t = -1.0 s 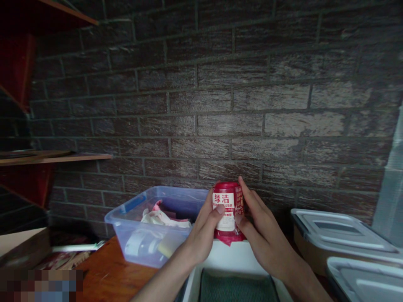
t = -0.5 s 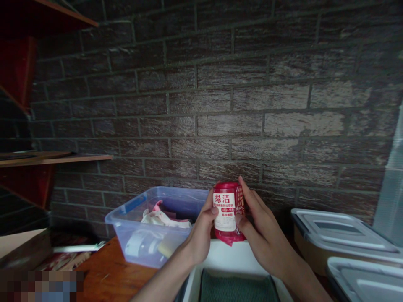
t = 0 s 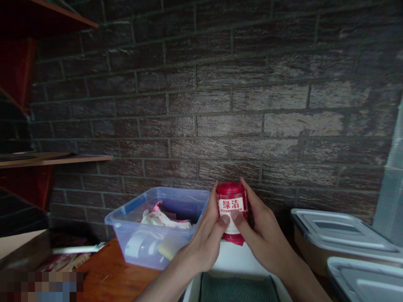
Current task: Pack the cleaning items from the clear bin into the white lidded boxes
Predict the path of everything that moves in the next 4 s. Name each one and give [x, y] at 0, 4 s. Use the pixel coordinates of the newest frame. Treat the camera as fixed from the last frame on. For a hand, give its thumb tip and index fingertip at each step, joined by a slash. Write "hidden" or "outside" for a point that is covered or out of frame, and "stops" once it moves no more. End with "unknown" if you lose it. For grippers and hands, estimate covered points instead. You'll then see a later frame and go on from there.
left hand: [225, 214]/[216, 185] [219, 200]/[223, 189]
right hand: [236, 214]/[242, 180] [232, 222]/[241, 179]

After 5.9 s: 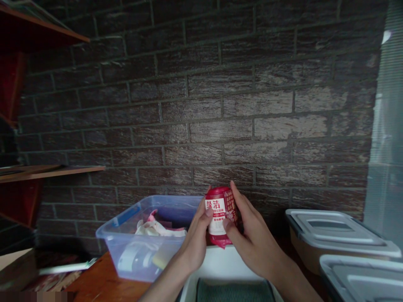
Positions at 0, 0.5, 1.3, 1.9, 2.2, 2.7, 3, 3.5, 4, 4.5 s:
red roll of trash bags: [221, 216] [219, 215] [215, 213] [221, 207] [220, 207] [219, 207] [220, 208] [224, 209] stops
left hand: [209, 207]/[214, 192] [212, 207]/[212, 190] [204, 205]/[206, 189] [209, 204]/[215, 188] [213, 202]/[214, 191] [210, 201]/[213, 188] [211, 201]/[214, 189] [217, 204]/[219, 189] [213, 202]/[217, 193] [215, 203]/[220, 193]
right hand: [229, 222]/[233, 183] [227, 222]/[233, 185] [218, 224]/[222, 188] [220, 222]/[225, 188] [219, 224]/[222, 189] [225, 227]/[222, 189] [226, 228]/[221, 190] [223, 224]/[223, 192] [222, 228]/[223, 193] [221, 225]/[223, 193]

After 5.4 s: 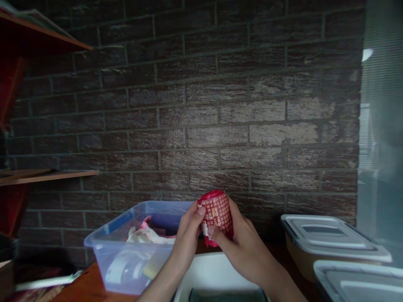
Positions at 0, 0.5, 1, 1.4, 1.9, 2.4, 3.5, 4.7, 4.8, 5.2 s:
left hand: [205, 206]/[213, 198] [209, 207]/[215, 202] [208, 208]/[214, 200] [211, 211]/[216, 201] [214, 212]/[218, 201] [210, 210]/[217, 200] [214, 209]/[221, 202] [217, 211]/[222, 203] stops
right hand: [216, 229]/[217, 198] [215, 231]/[216, 201] [223, 223]/[219, 198] [221, 221]/[216, 201] [223, 215]/[217, 205] [221, 216]/[217, 207] [228, 214]/[223, 200] [227, 212]/[220, 205] stops

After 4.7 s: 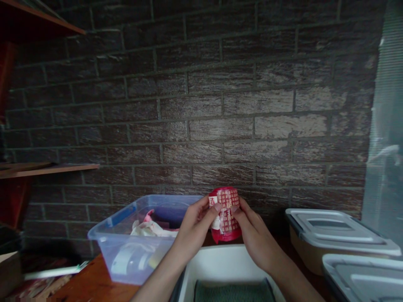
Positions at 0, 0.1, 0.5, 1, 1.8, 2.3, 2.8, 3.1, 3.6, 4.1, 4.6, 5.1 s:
red roll of trash bags: [225, 215] [225, 215] [225, 214] [226, 212] [220, 208] [222, 208] [215, 211] [218, 208] stops
left hand: [224, 204]/[228, 196] [224, 204]/[228, 197] [225, 206]/[229, 196] [218, 202]/[220, 190] [214, 199]/[216, 190] [218, 202]/[216, 191] [212, 201]/[214, 195] [224, 204]/[215, 192] [217, 203]/[215, 196] [215, 198]/[213, 188] [216, 201]/[214, 187] [231, 211]/[217, 191]
right hand: [234, 205]/[225, 198] [235, 205]/[226, 197] [235, 206]/[226, 197] [237, 209]/[228, 192] [224, 216]/[224, 204] [222, 220]/[220, 208] [220, 221]/[219, 195] [219, 226]/[222, 195] [217, 230]/[220, 201] [222, 217]/[220, 202] [221, 222]/[223, 195] [222, 223]/[221, 195]

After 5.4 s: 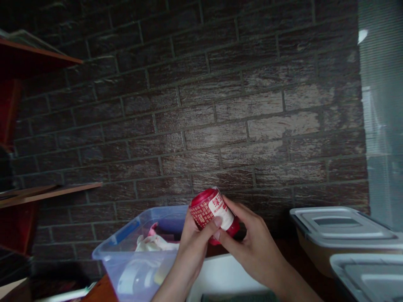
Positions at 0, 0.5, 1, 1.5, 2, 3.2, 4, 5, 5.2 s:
red roll of trash bags: [214, 216] [212, 218] [215, 224] [216, 226] [209, 225] [219, 233] [220, 237] [224, 234] [225, 231]
left hand: [219, 216]/[209, 199] [219, 215]/[208, 200] [215, 222]/[210, 203] [220, 219]/[214, 200] [216, 213]/[211, 200] [229, 232]/[222, 209] [225, 229]/[221, 213] [215, 216]/[219, 201] [224, 224]/[225, 202]
right hand: [220, 231]/[217, 200] [218, 238]/[216, 200] [232, 214]/[223, 203] [231, 218]/[224, 201] [227, 226]/[216, 208] [225, 219]/[224, 200] [230, 211]/[225, 199] [228, 215]/[228, 196] [233, 211]/[232, 193]

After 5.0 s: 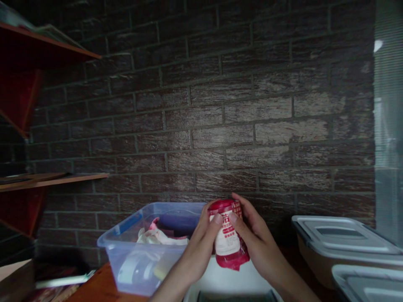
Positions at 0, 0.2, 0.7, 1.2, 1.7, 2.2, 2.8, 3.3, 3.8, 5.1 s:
red roll of trash bags: [228, 232] [229, 229] [225, 214] [224, 216] [227, 221] [225, 226] [226, 227] [229, 223] [225, 210] [226, 221]
left hand: [221, 214]/[224, 200] [230, 222]/[230, 202] [235, 229]/[226, 196] [232, 223]/[225, 195] [228, 215]/[230, 206] [239, 237]/[233, 209] [238, 235]/[232, 208] [235, 224]/[231, 202] [231, 227]/[219, 193] [223, 224]/[226, 198]
right hand: [233, 214]/[233, 196] [238, 211]/[237, 194] [237, 213]/[238, 189] [236, 211]/[235, 191] [237, 209]/[235, 191] [236, 214]/[234, 194] [237, 208]/[234, 192] [242, 207]/[239, 191] [237, 219]/[234, 195] [237, 210]/[230, 197]

